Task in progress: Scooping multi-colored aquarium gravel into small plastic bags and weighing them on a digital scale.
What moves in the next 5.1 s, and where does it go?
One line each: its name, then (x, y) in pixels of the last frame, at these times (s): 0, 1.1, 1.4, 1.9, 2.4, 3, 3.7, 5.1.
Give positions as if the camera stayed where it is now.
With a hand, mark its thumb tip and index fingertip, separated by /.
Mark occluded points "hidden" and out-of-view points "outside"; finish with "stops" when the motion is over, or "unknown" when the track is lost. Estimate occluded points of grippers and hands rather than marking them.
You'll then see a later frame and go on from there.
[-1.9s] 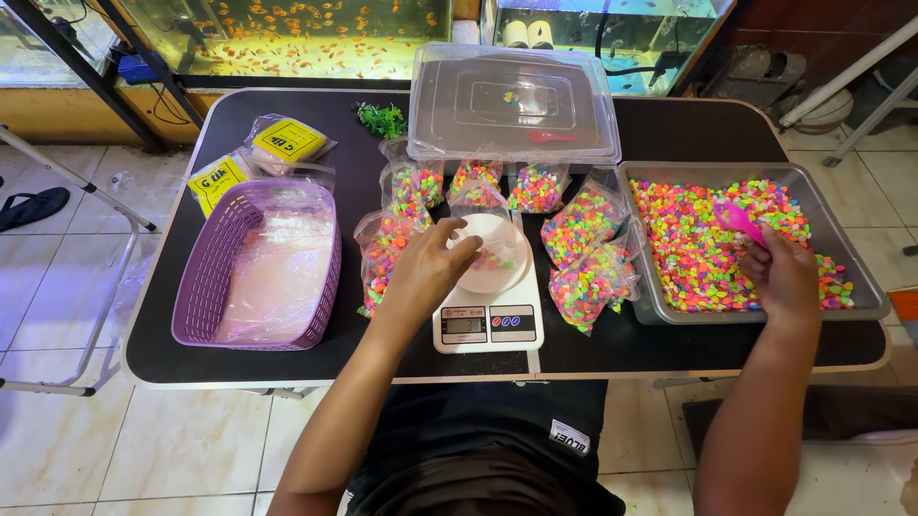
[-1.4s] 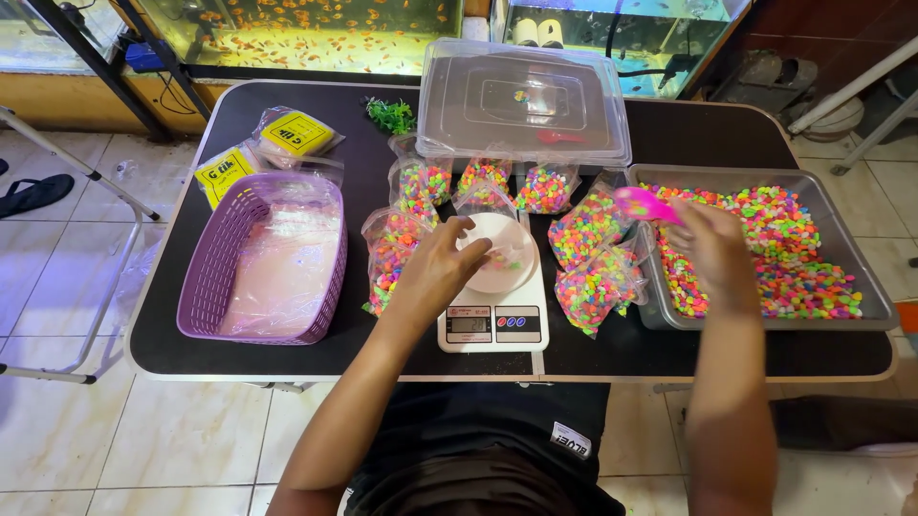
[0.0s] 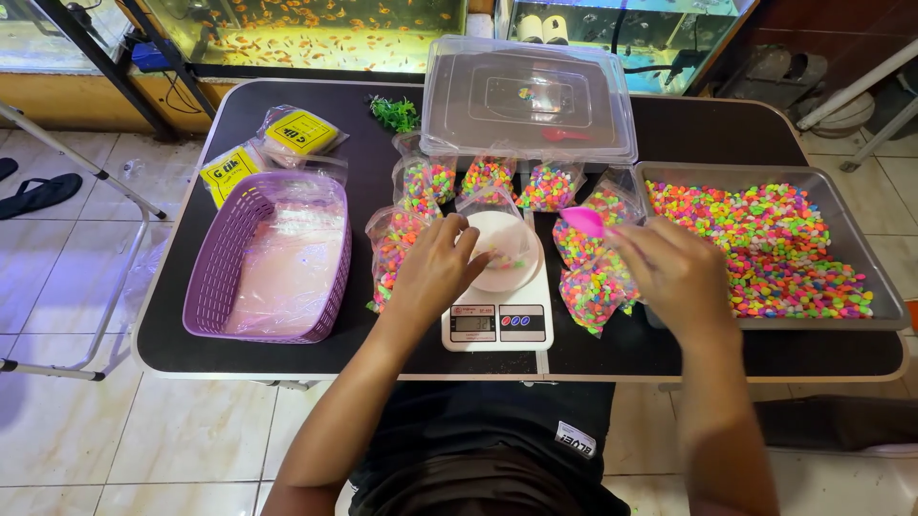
pink plastic scoop: (588, 222) (694, 230) (699, 241) (700, 245) (707, 242) (734, 226) (589, 189) (526, 184)
left hand: (487, 251)/(472, 239) (492, 258)/(483, 228) (483, 294)/(464, 295) (456, 340)/(431, 361) (447, 340)/(426, 357) (452, 350)/(420, 368) (458, 354)/(429, 373) (459, 357)/(427, 376)
right hand: (610, 237)/(610, 231) (705, 232)/(711, 227) (714, 244)/(706, 261) (716, 249)/(712, 278) (723, 243)/(723, 244) (755, 236)/(752, 259) (613, 179)/(604, 193) (541, 187)/(542, 183)

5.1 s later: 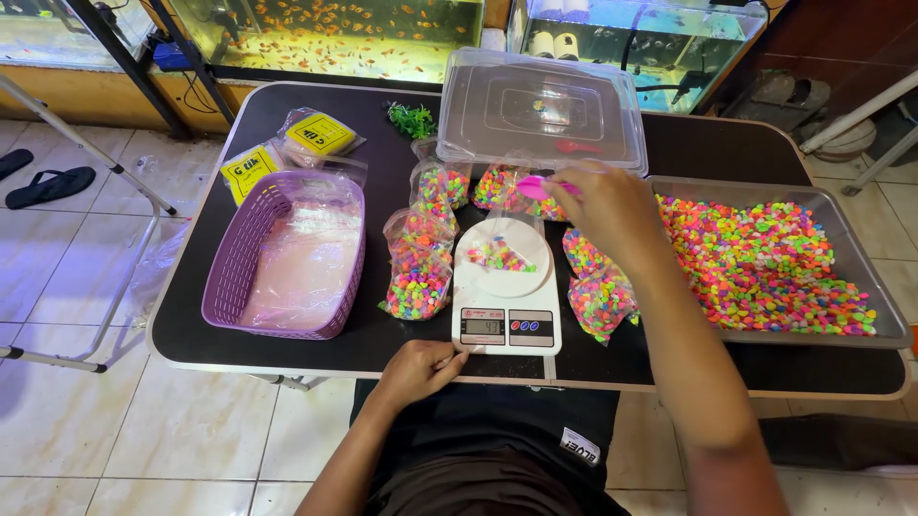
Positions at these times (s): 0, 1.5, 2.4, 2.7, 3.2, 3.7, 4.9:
pink plastic scoop: (539, 188) (733, 291) (766, 276) (764, 258) (723, 242) (715, 233) (709, 244)
left hand: (465, 356)/(433, 374) (511, 194)/(503, 196) (480, 255)/(478, 251) (473, 266)/(482, 257) (472, 269)/(486, 256) (477, 268)/(495, 253) (485, 254)/(497, 240)
right hand: (554, 192)/(555, 188) (734, 296)/(747, 297) (786, 276)/(788, 298) (781, 259)/(777, 281) (716, 245)/(725, 263) (727, 234)/(730, 237) (724, 242)/(727, 247)

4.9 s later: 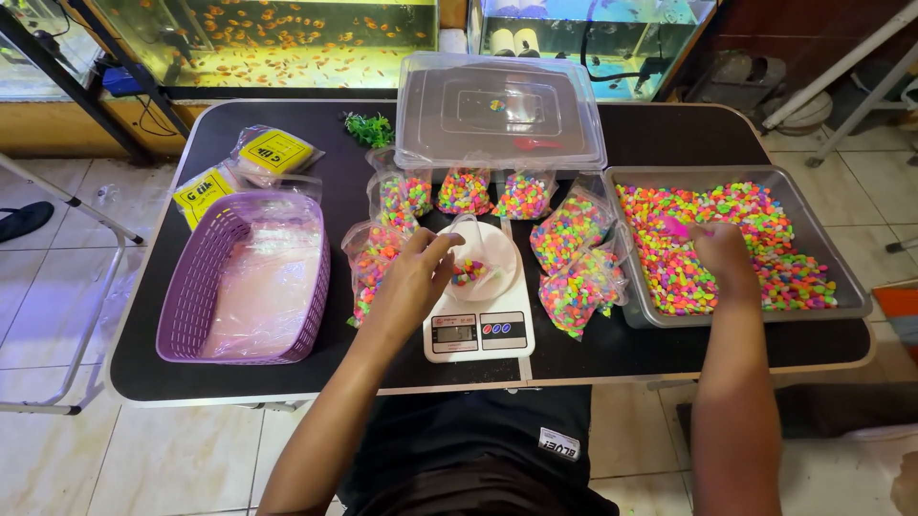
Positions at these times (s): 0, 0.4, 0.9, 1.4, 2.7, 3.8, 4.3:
pink plastic scoop: (677, 228) (695, 213) (658, 200) (496, 244) (492, 249) (785, 300) (730, 270)
left hand: (451, 260)/(461, 245) (446, 259)/(456, 244) (446, 254)/(452, 243) (450, 251)/(457, 233) (454, 259)/(455, 242) (383, 343)/(398, 343) (388, 357)/(397, 356)
right hand: (691, 225)/(695, 229) (713, 214)/(699, 229) (681, 202)/(679, 229) (524, 229)/(520, 250) (506, 258)/(516, 263) (797, 290)/(825, 295) (737, 257)/(743, 287)

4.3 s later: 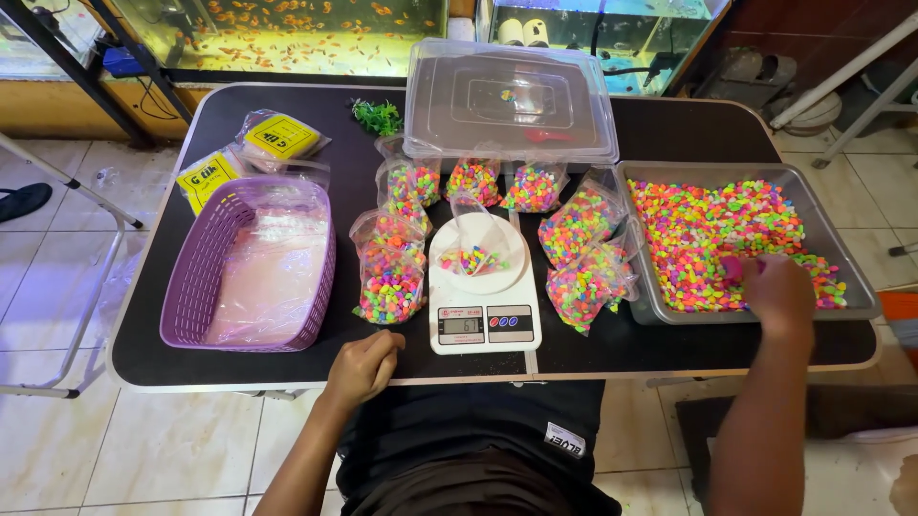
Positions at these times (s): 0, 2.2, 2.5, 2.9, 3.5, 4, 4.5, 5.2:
pink plastic scoop: (736, 268) (686, 246) (689, 244) (711, 229) (616, 224) (495, 224) (483, 217) (609, 216)
right hand: (744, 256)/(748, 285) (700, 247)/(699, 273) (710, 242)/(709, 266) (733, 232)/(720, 251) (646, 225)/(635, 223) (515, 220)/(518, 240) (492, 225)/(502, 231) (617, 223)/(624, 226)

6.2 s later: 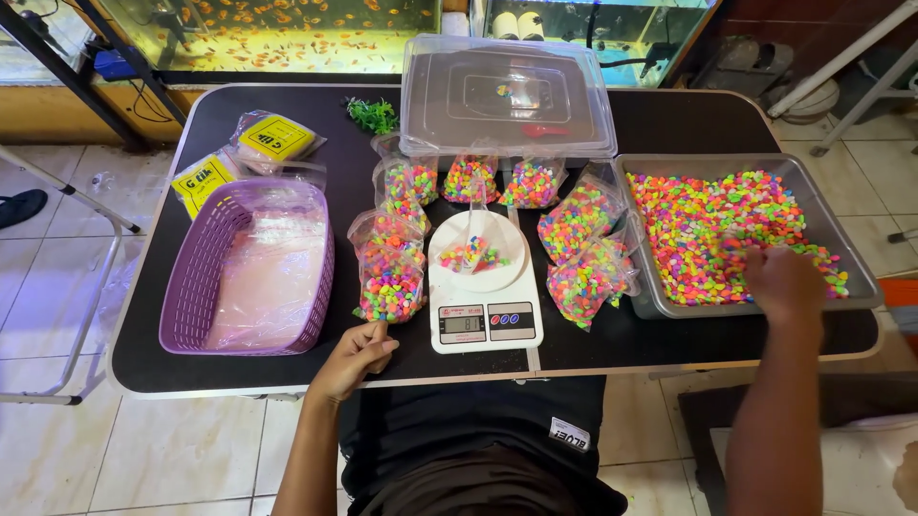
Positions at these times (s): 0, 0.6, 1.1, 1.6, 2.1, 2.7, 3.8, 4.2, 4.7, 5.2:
pink plastic scoop: (734, 244) (729, 236) (725, 229) (713, 226) (696, 237) (694, 238) (709, 222) (645, 210) (515, 217) (519, 219)
left hand: (396, 343)/(363, 350) (397, 344)/(364, 349) (398, 344)/(364, 350) (398, 345)/(364, 350) (398, 343)/(364, 349) (398, 343)/(364, 350) (398, 343)/(365, 348) (400, 344)/(365, 349) (422, 316)/(400, 326) (466, 227)/(463, 192)
right hand: (754, 246)/(762, 277) (724, 236)/(726, 273) (741, 222)/(741, 246) (716, 220)/(724, 247) (705, 234)/(711, 267) (708, 236)/(698, 254) (733, 224)/(715, 238) (673, 213)/(660, 219) (548, 209)/(548, 229) (555, 217)/(555, 241)

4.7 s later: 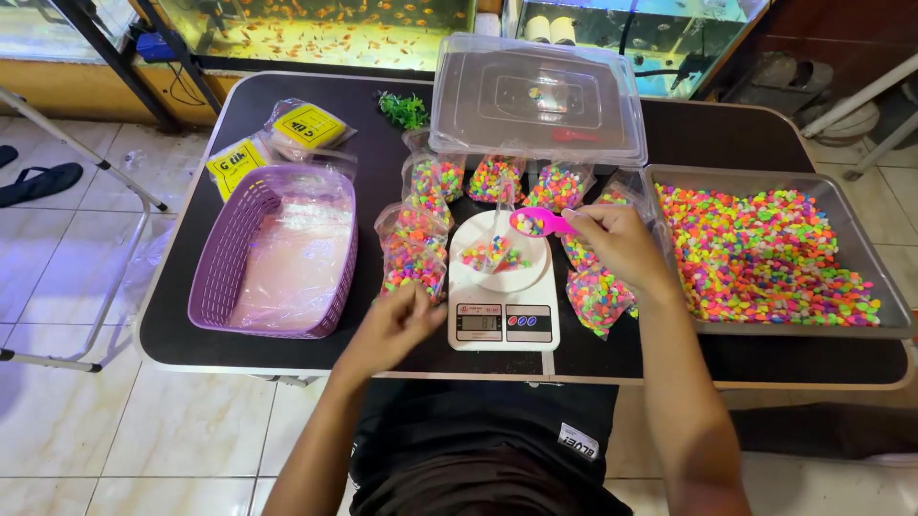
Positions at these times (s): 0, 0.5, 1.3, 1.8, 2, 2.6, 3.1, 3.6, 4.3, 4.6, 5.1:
pink plastic scoop: (541, 222) (544, 225) (533, 225) (514, 227) (500, 227) (536, 221) (549, 233) (563, 245) (741, 291) (715, 254) (777, 243)
small clear bag partly filled with gravel: (493, 252) (497, 252) (494, 250) (498, 248) (497, 246) (499, 252) (507, 247) (511, 247) (507, 244) (509, 248) (508, 252)
left hand: (442, 314)/(420, 323) (491, 229)/(491, 195) (480, 221)/(487, 207) (480, 226)/(490, 208) (478, 230)/(488, 210) (475, 221)/(486, 214) (487, 218)/(498, 214) (483, 228)/(496, 222) (480, 228)/(492, 226) (490, 233)/(495, 231) (494, 231)/(496, 228)
right hand: (574, 217)/(573, 236) (581, 226)/(579, 249) (567, 221)/(558, 238) (538, 224)/(541, 248) (518, 226)/(525, 244) (546, 235)/(556, 241) (531, 248)/(543, 259) (576, 242)/(582, 247) (756, 278)/(763, 293) (722, 247)/(720, 273) (793, 239)/(794, 251)

